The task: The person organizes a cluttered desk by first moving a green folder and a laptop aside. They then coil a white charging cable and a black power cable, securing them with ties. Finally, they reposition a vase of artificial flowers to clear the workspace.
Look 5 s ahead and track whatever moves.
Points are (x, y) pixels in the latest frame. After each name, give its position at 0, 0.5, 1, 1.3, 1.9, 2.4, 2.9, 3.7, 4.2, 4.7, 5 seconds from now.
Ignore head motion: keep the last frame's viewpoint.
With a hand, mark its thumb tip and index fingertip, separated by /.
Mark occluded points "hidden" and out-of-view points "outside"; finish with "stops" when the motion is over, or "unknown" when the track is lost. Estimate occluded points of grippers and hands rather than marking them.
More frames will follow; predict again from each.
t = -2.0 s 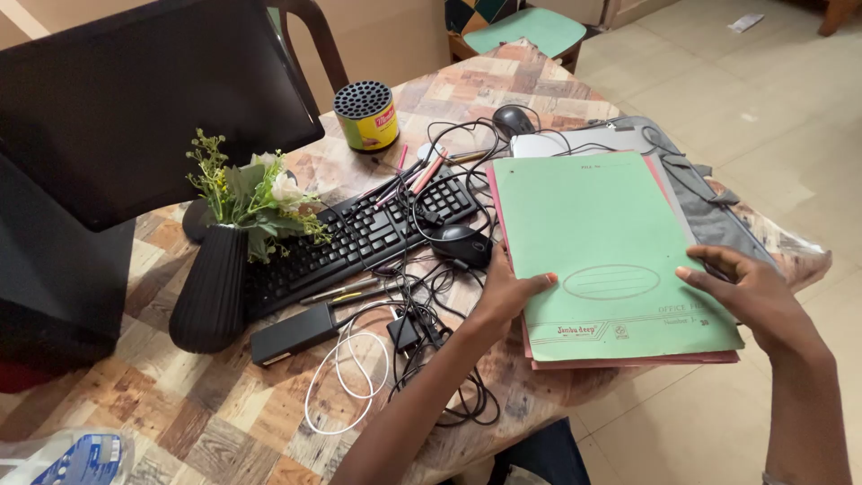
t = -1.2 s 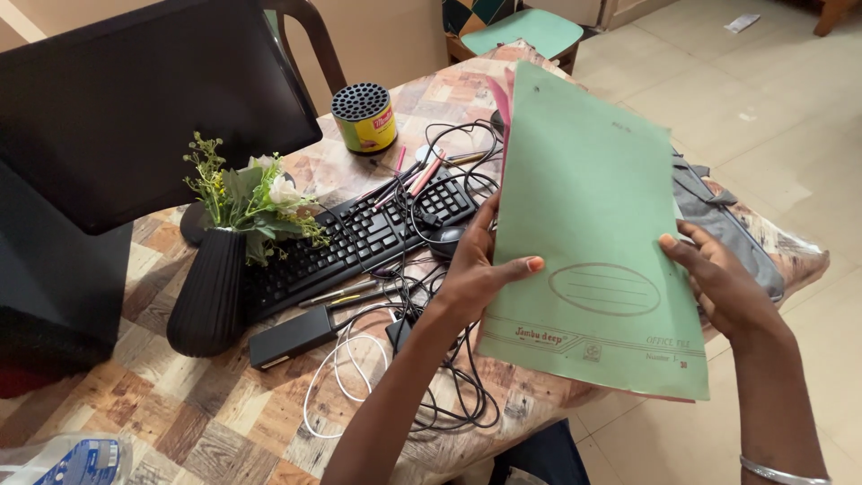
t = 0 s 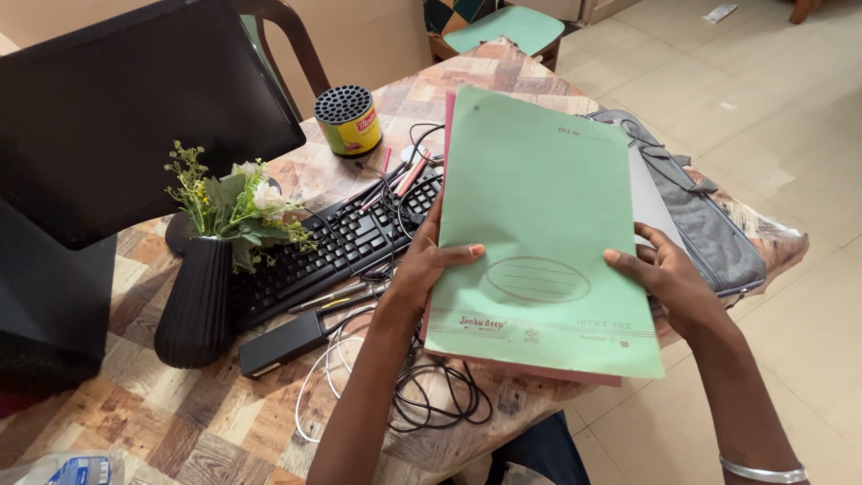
stack of green and pink folders: (541, 236) (550, 209) (583, 154) (601, 150) (608, 151) (615, 154) (555, 110) (600, 138) (657, 60) (549, 41) (521, 49)
left hand: (478, 257)/(460, 183) (477, 264)/(457, 171) (483, 241)/(467, 214) (503, 226)/(491, 206) (515, 216)/(507, 203) (522, 200)/(521, 193) (495, 168)/(493, 160) (549, 192)/(532, 181) (535, 198)/(546, 215) (547, 207)/(546, 225) (548, 208)/(546, 226)
right hand: (609, 257)/(627, 229) (628, 242)/(613, 223) (651, 216)/(672, 175) (669, 204)/(693, 172) (674, 190)/(690, 172) (664, 189)/(678, 160) (673, 219)/(649, 201) (639, 209)/(662, 182) (695, 121)/(715, 90) (580, 69)/(595, 49) (550, 68)/(564, 56)

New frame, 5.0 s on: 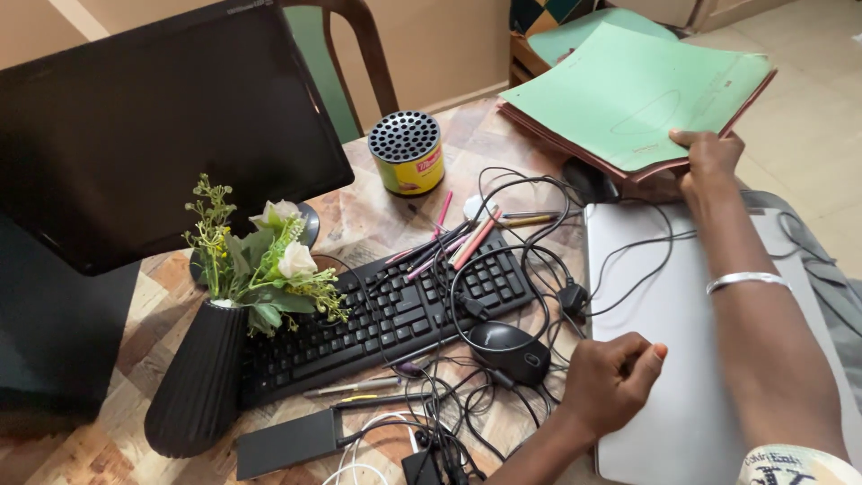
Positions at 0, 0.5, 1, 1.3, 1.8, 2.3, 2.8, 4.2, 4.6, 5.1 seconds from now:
stack of green and pink folders: (636, 97) (610, 110) (619, 121) stops
white charging cable with black plug: (364, 461) (364, 461) (364, 461) (364, 461) (364, 461) outside outside outside outside outside
black power cable with adapter brick: (451, 445) (451, 445) (451, 445) (451, 445) (457, 457) (438, 479) outside outside outside outside
left hand: (663, 349)/(653, 366) (664, 348)/(651, 370) (684, 364)/(670, 377) (700, 422)/(695, 392) outside outside outside outside outside/(317, 471) outside/(329, 461)
right hand: (672, 127)/(694, 111) (674, 133)/(774, 88) (805, 368)/(836, 325) (819, 481)/(843, 465) outside/(634, 468) outside outside outside outside outside/(386, 463)

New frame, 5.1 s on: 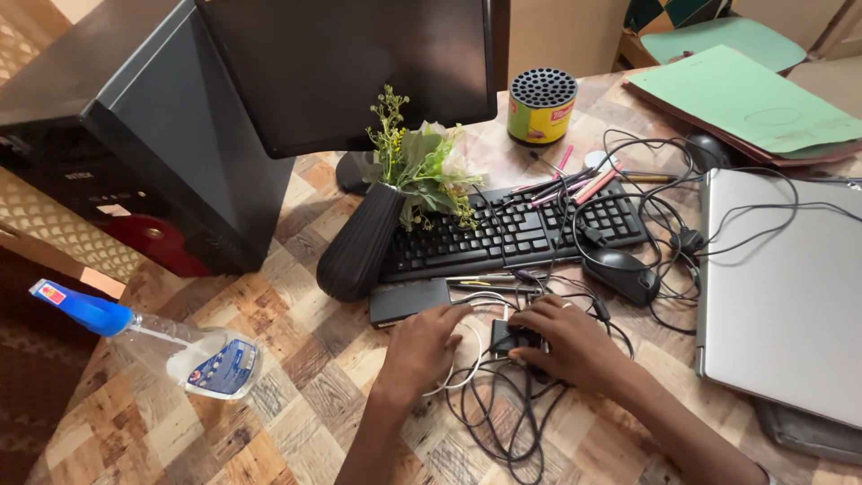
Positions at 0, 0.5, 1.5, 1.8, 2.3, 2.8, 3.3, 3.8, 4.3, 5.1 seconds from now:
white charging cable with black plug: (466, 339) (470, 336) (553, 283) (561, 273) (458, 249) (529, 289) (514, 269) (586, 243) (598, 266) (542, 300)
black power cable with adapter brick: (523, 377) (545, 384) (572, 393) stops
left hand: (459, 337)/(469, 308) (450, 300)/(445, 290) (521, 339)/(511, 307) (488, 312)/(485, 301) (437, 307)/(445, 293) (462, 327)/(476, 314) (468, 298)/(482, 288) (508, 349)/(519, 319) (500, 336)/(497, 302) (525, 338)/(520, 316)
right hand: (512, 355)/(512, 320) (539, 341)/(532, 324) (596, 295)/(582, 292) (603, 282)/(590, 280) (561, 312)/(550, 301) (512, 389)/(494, 363) (586, 282)/(577, 274) (690, 230)/(685, 219) (784, 224)/(760, 203) (545, 337)/(535, 320)

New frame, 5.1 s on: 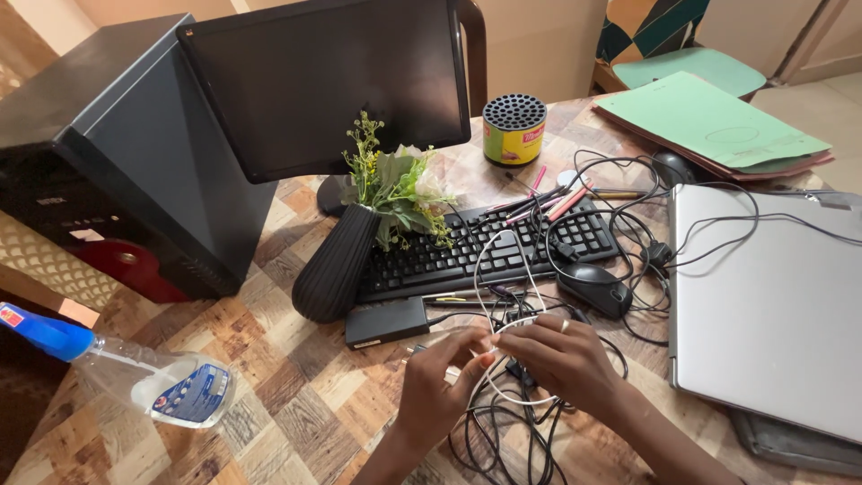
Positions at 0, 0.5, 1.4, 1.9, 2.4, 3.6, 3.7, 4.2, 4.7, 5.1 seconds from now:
white charging cable with black plug: (509, 321) (492, 315) (469, 313) (467, 314) (475, 342) (453, 360) (455, 363) (505, 376) (443, 361) (445, 366)
left hand: (491, 359)/(487, 337) (445, 368)/(469, 360) (359, 323)/(363, 325) (454, 350)/(471, 350) (475, 356)/(479, 374) (484, 386)/(487, 376) (492, 379)/(498, 368) (482, 371)/(487, 403) (389, 354)/(397, 349) (471, 366)/(468, 357)
right hand: (512, 357)/(500, 340) (520, 332)/(509, 311) (492, 374)/(468, 337) (501, 378)/(466, 357) (492, 385)/(503, 357) (485, 407)/(480, 392) (487, 396)/(486, 387) (519, 322)/(535, 307) (488, 382)/(484, 375) (497, 398)/(480, 397)

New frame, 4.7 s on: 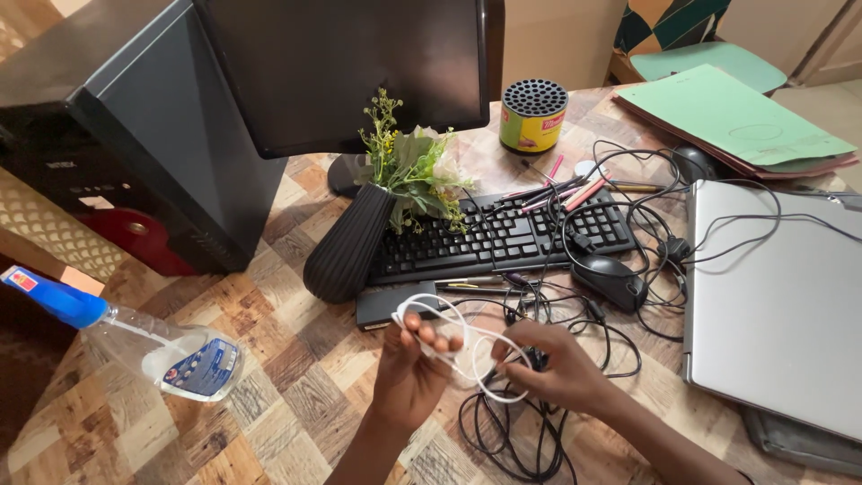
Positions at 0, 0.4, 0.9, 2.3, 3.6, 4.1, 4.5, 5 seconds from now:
white charging cable with black plug: (461, 344) (462, 349) (496, 348) (475, 336) (458, 331) (502, 396) (505, 393) (497, 355)
left hand: (407, 334)/(416, 330) (490, 350)/(487, 340) (508, 361)/(484, 384) (473, 345)/(481, 343) (486, 335)/(478, 339) (520, 411)/(503, 403) (514, 404)/(507, 396) (487, 325)/(502, 351)
right hand: (503, 367)/(500, 360) (513, 383)/(496, 381) (530, 344)/(533, 330) (503, 363)/(492, 365) (526, 355)/(497, 339) (533, 398)/(485, 334) (535, 408)/(485, 346) (509, 366)/(492, 323)

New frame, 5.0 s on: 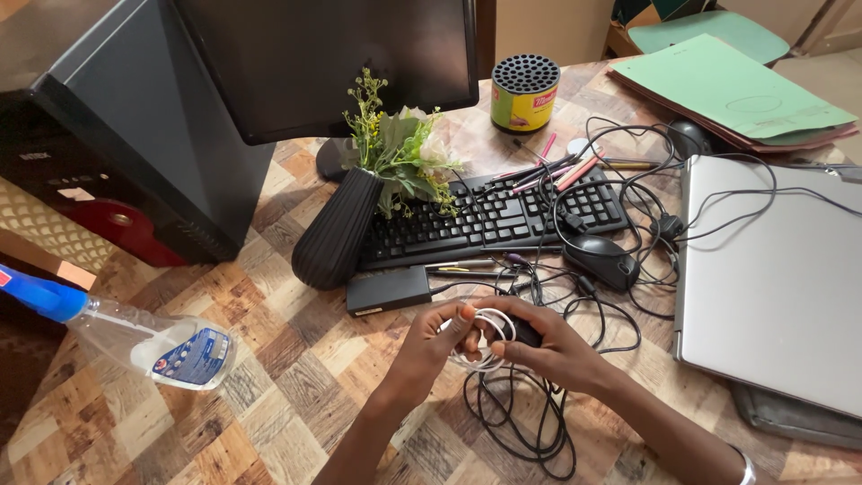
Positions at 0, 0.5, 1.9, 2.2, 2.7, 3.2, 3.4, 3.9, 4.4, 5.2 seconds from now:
white charging cable with black plug: (481, 338) (482, 335) (470, 339) (471, 335) (466, 334) (462, 327) (462, 328) (461, 342) (455, 334) (453, 371)
left hand: (469, 309)/(486, 334) (436, 293)/(474, 306) (477, 319)/(489, 301) (473, 315)/(490, 289) (469, 313)/(482, 284) (461, 307)/(475, 278) (461, 309)/(474, 280) (429, 294)/(475, 282) (430, 293)/(455, 273) (468, 318)/(453, 304)
right hand: (492, 348)/(476, 306) (498, 339)/(484, 302) (484, 341)/(499, 292) (490, 334)/(501, 293) (498, 331)/(501, 291) (505, 325)/(503, 288) (502, 324)/(498, 289) (522, 300)/(513, 278) (549, 267)/(549, 242) (524, 298)/(530, 259)

